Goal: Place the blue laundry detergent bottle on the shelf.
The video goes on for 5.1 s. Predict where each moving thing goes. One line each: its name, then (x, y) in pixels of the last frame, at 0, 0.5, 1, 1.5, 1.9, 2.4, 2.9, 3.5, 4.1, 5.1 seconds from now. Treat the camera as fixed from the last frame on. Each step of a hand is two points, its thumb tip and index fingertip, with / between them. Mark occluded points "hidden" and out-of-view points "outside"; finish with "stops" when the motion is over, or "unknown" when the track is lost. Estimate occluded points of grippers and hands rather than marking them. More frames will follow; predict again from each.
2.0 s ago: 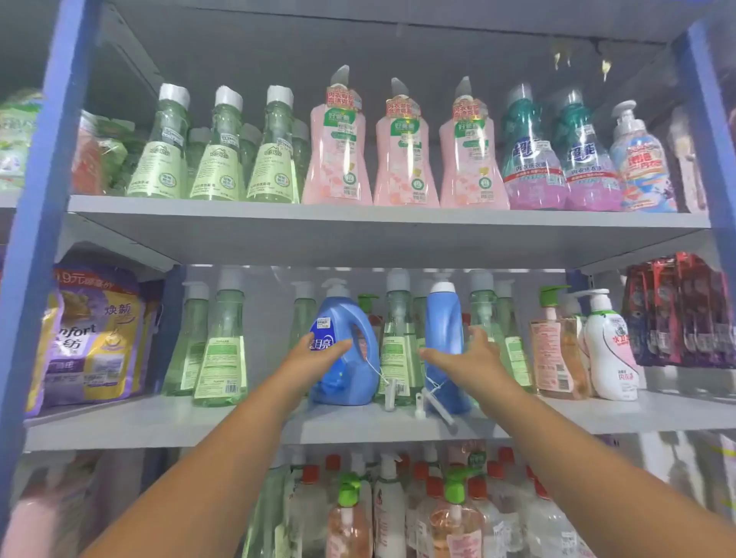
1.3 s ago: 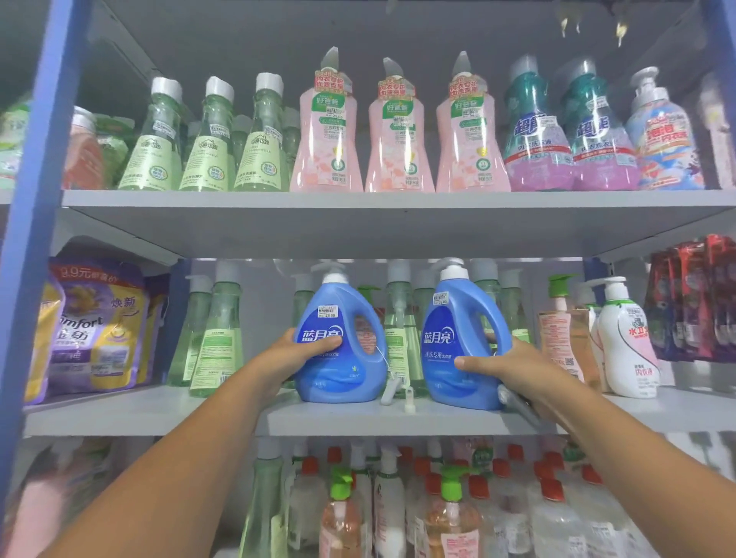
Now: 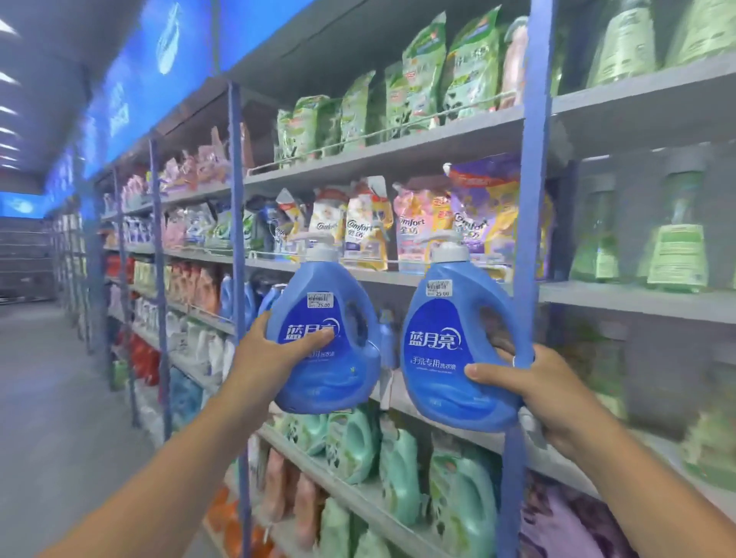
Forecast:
blue pump detergent bottle: (325, 336) (266, 350) (322, 341) (351, 343) (354, 337) stops
blue pump detergent bottle: (462, 343) (379, 361) (392, 359) (400, 357) stops
blue pump detergent bottle: hidden (270, 311) (270, 311) (270, 311) (270, 311) (284, 315) stops
blue pump detergent bottle: hidden hidden (264, 307) (264, 307) (264, 307) (264, 307) (269, 310) (292, 309) stops
left hand: (332, 336)/(305, 315) (267, 350)/(252, 338) (322, 340)/(310, 334) (342, 344)/(334, 337) (277, 317)/(267, 305) (290, 326)/(295, 313) (270, 310)/(269, 306) (304, 305)/(306, 310) (308, 298)/(312, 298) (295, 312)/(298, 308)
right hand: (470, 378)/(465, 344) (363, 378)/(371, 355) (372, 366)/(384, 354) (375, 361)/(395, 343) (325, 333)/(357, 308) (294, 308)/(313, 295) (284, 306)/(302, 301) (286, 307)/(306, 301) (288, 309)/(308, 302) (286, 313)/(302, 303)

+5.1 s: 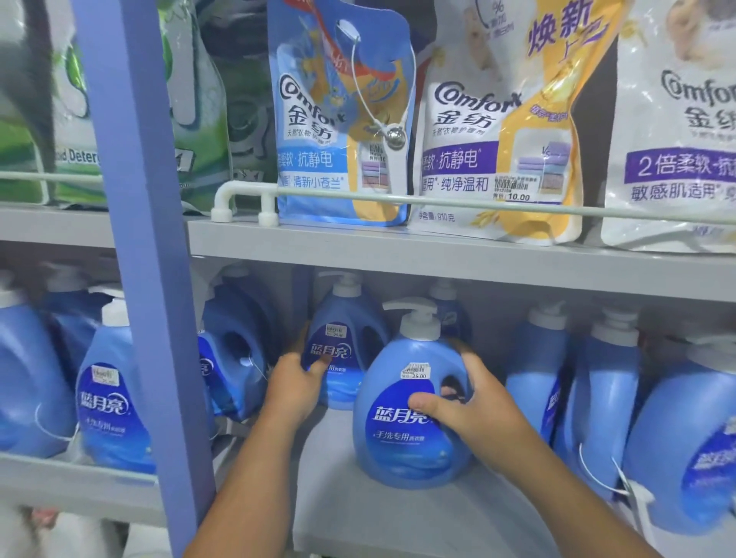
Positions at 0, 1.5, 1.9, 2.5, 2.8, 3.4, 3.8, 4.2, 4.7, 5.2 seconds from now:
blue pump detergent bottle: (684, 443) (684, 443) (684, 443) (684, 443) (684, 443) (684, 443) (690, 443) (611, 439) (448, 385) (429, 356)
blue pump detergent bottle: (412, 406) (341, 370) (349, 375) (356, 366) (346, 373) (368, 359) stops
blue pump detergent bottle: (344, 345) hidden (369, 317) (369, 317) (369, 317) (369, 317) (369, 317) hidden hidden hidden
blue pump detergent bottle: (449, 319) (425, 341) (460, 341) (460, 341) hidden hidden hidden hidden hidden hidden
blue pump detergent bottle: (537, 374) (537, 374) (524, 380) (460, 383) (442, 362) (485, 354) stops
blue pump detergent bottle: (600, 403) (600, 403) (600, 403) (600, 403) (600, 403) (600, 403) (591, 411) (454, 465) (462, 442) (419, 431)
left hand: (328, 357)/(321, 342) (343, 400)/(294, 350) (430, 408)/(431, 386) (389, 378)/(382, 353) (355, 395)/(295, 343) (532, 438)/(517, 409) (570, 416)/(554, 436) (426, 466)/(406, 513) (498, 491)/(463, 529) (481, 466)/(465, 460)
right hand: (409, 402)/(427, 349) (416, 325)/(447, 293) (492, 354)/(546, 320) (443, 387)/(474, 332) (421, 363)/(466, 312) (679, 391)/(676, 378) (698, 414)/(710, 379) (622, 423)/(626, 373) (473, 427)/(499, 362) outside

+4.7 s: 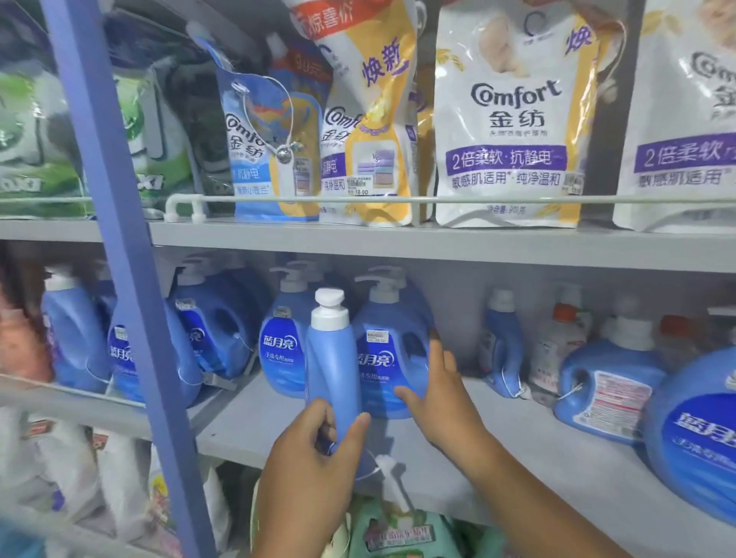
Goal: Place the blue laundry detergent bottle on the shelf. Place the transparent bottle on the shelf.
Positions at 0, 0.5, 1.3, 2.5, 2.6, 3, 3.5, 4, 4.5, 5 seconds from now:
blue pump detergent bottle: (389, 354) (404, 331) stops
blue pump detergent bottle: (696, 439) outside (392, 394) (376, 375) stops
blue pump detergent bottle: (333, 377) (313, 373) (279, 364) (273, 362) (277, 361) stops
small blue capped detergent bottle: (609, 385) (609, 385) (609, 385) (609, 385) (609, 385) (609, 385) (609, 385) (609, 385) (607, 385) (626, 401)
left hand: (363, 416)/(332, 440) (368, 404)/(363, 402) (311, 447)/(302, 435) (296, 394)/(227, 340) (297, 393)/(235, 338) (294, 385)/(243, 337) (283, 374)/(239, 333) (400, 410)/(381, 371) (497, 347)/(493, 353) (517, 321)/(497, 324)
right hand: (397, 386)/(429, 334) (706, 384)/outside (373, 370)/(401, 328) (350, 404)/(411, 345) (349, 403)/(414, 345) (344, 405)/(415, 344) (345, 412)/(405, 349) (482, 376)/(530, 346) (594, 369)/(632, 347) (615, 384)/(641, 363)

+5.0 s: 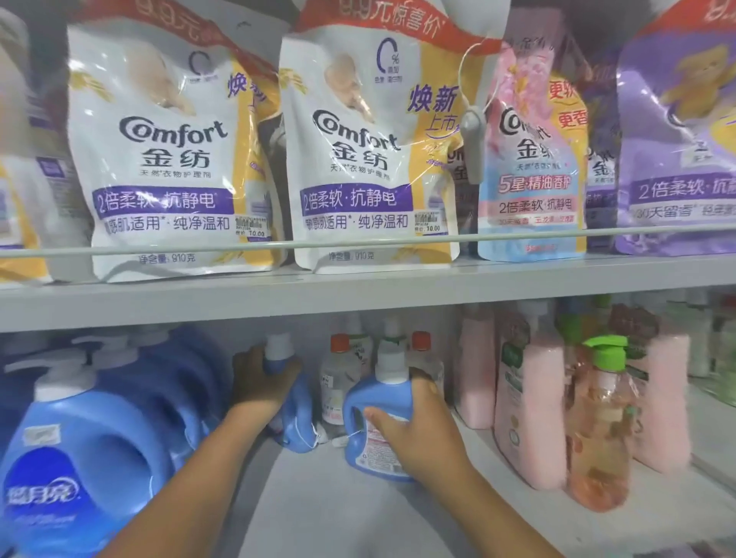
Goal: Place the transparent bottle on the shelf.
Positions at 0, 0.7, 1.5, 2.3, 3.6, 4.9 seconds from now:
small blue capped detergent bottle: (287, 394) (295, 431) (297, 384) (287, 388) (287, 388) hidden
small blue capped detergent bottle: (383, 423) (379, 444) (292, 456) (278, 455) (314, 456) hidden
clear bottle with red cap: (339, 382) (339, 382) (339, 382) (339, 382) (418, 448) outside
clear bottle with red cap: (423, 362) (423, 362) (423, 362) (423, 362) (492, 451) outside
left hand: (296, 358)/(281, 364) (294, 427)/(280, 397) (276, 411)/(287, 408) (272, 454)/(255, 428) (449, 418)/(409, 395) outside
right hand: (369, 410)/(392, 383) (372, 459)/(393, 413) (299, 469)/(316, 398) (275, 480)/(321, 397) (482, 463)/(492, 401) outside

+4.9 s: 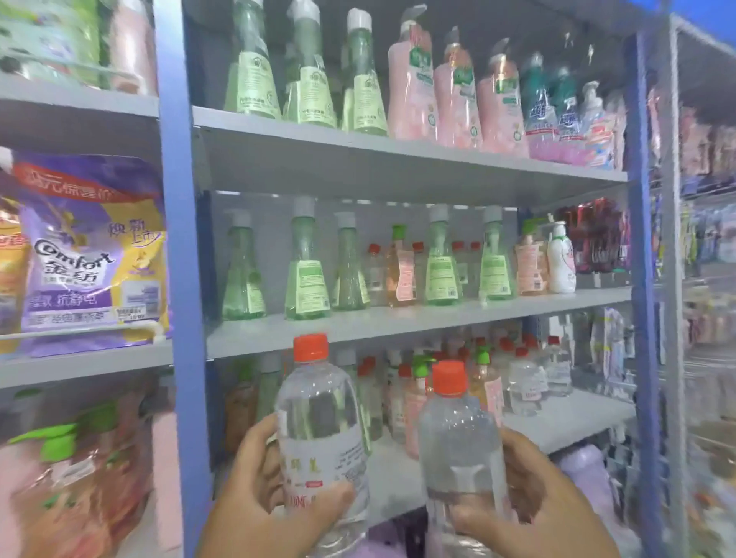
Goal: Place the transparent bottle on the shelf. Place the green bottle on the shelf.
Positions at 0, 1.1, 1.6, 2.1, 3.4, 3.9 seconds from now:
clear bottle with red cap: (323, 449) (410, 274) (407, 258) stops
clear bottle with red cap: (462, 466) (478, 269) (470, 262) stops
green bottle with white cap: (306, 265) (306, 265) (306, 265) (309, 269) (281, 275) (281, 275)
left hand: (361, 523)/(313, 419) (424, 286)/(404, 275) (364, 242)/(354, 243) (263, 239)/(252, 247) (248, 252)/(235, 255) (248, 253)/(230, 255)
right hand: (437, 532)/(452, 418) (469, 274)/(479, 267) (468, 242)/(474, 221) (305, 242)/(317, 246) (271, 248)/(282, 250) (271, 250)/(276, 254)

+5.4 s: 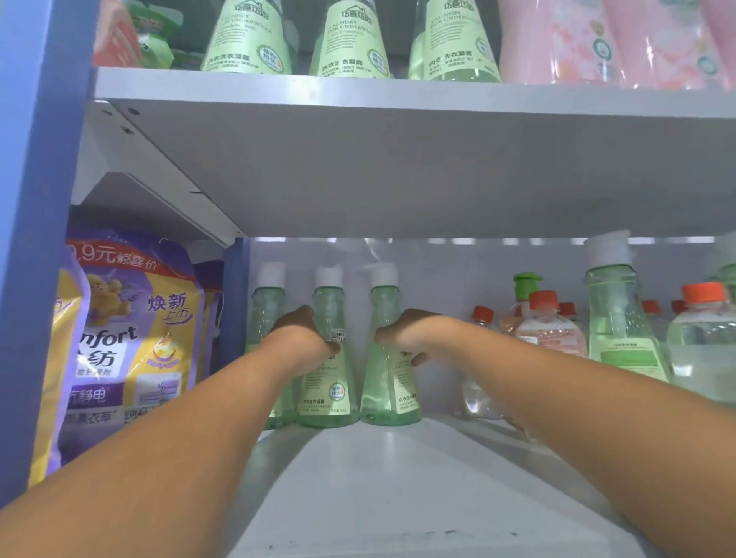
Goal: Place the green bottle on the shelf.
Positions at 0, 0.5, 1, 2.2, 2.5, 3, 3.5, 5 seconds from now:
green bottle with white cap: (389, 354) (394, 349) (394, 349) (394, 349) (394, 349) (394, 349) (389, 352) (382, 368)
green bottle with white cap: (621, 328) (621, 328) (623, 356) (247, 362) (223, 361) (226, 338) (226, 338) (242, 361)
green bottle with white cap: outside outside outside (491, 365) (412, 362) (482, 362) (482, 362) (416, 356)
left hand: (339, 344)/(310, 312) (412, 287)/(392, 280) (679, 279)/(639, 294) (299, 295)/(266, 302) (255, 301)/(222, 303) (338, 292)/(312, 287) (340, 332)/(312, 318) (256, 302)/(230, 301)
right hand: (376, 333)/(389, 342) (424, 302)/(446, 315) outside (478, 298)/(473, 307) (389, 309)/(400, 311) (433, 279)/(466, 303) (386, 327)/(398, 324) (371, 301)/(397, 279)

